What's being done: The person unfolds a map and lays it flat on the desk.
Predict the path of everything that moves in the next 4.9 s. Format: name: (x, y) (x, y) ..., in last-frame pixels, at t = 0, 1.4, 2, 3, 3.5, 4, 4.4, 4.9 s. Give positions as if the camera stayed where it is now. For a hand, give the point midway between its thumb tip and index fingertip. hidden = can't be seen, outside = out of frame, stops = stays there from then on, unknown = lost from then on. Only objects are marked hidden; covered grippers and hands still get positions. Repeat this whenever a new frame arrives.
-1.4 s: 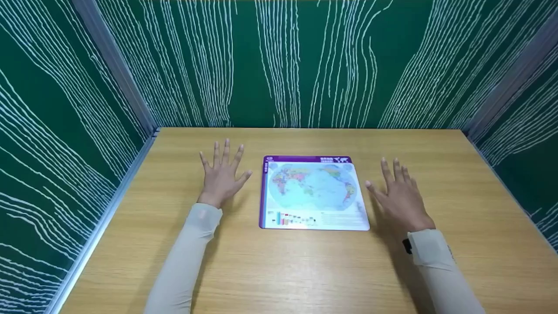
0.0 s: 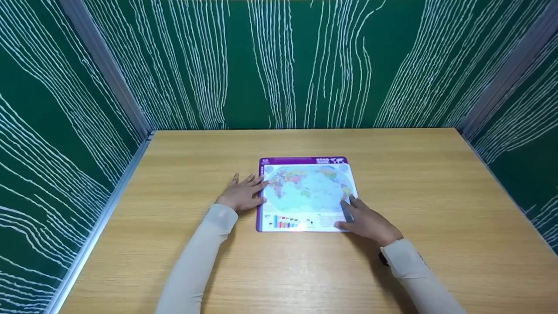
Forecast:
left hand: (280, 189) (279, 196) (279, 201) (281, 206) (281, 205) (280, 205) (277, 194) (271, 178)
right hand: (349, 210) (351, 201) (350, 198) (352, 193) (354, 195) (353, 195) (348, 195) (331, 202)

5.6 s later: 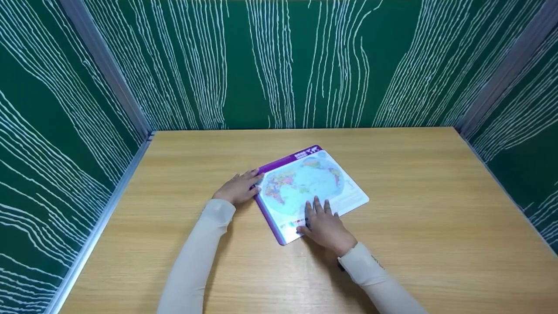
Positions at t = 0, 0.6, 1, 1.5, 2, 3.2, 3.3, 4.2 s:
right hand: (314, 214) (314, 216) (314, 216) (316, 216) (318, 215) (324, 209) (325, 209) (326, 204)

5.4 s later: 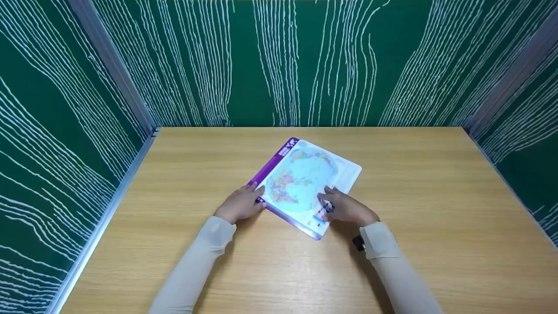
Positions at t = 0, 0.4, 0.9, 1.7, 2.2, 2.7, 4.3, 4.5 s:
left hand: (277, 193) (273, 188) (271, 180) (275, 184) (274, 187) (274, 189) (278, 202) (279, 203)
right hand: (331, 205) (329, 203) (323, 208) (318, 217) (319, 216) (323, 216) (338, 206) (335, 200)

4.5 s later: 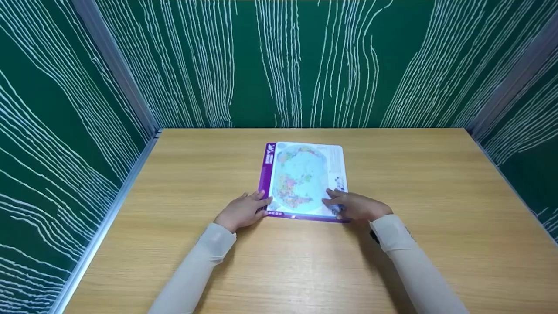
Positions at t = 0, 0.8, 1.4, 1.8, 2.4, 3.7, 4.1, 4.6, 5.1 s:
left hand: (281, 204) (285, 206) (287, 205) (287, 205) (283, 192) stops
right hand: (337, 201) (342, 191) unknown

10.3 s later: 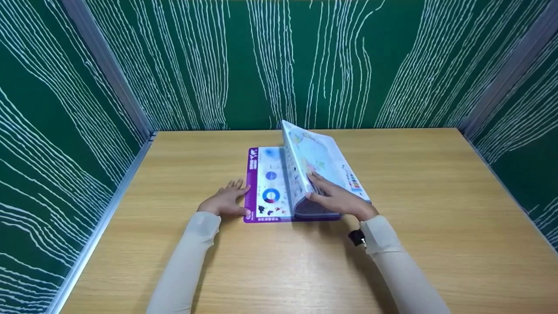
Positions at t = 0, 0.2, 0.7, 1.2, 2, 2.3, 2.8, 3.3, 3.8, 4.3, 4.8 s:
left hand: (262, 198) (259, 198) (254, 197) (248, 197) (239, 198) (237, 198) (233, 198) (241, 200) (245, 203) (240, 202) (229, 201)

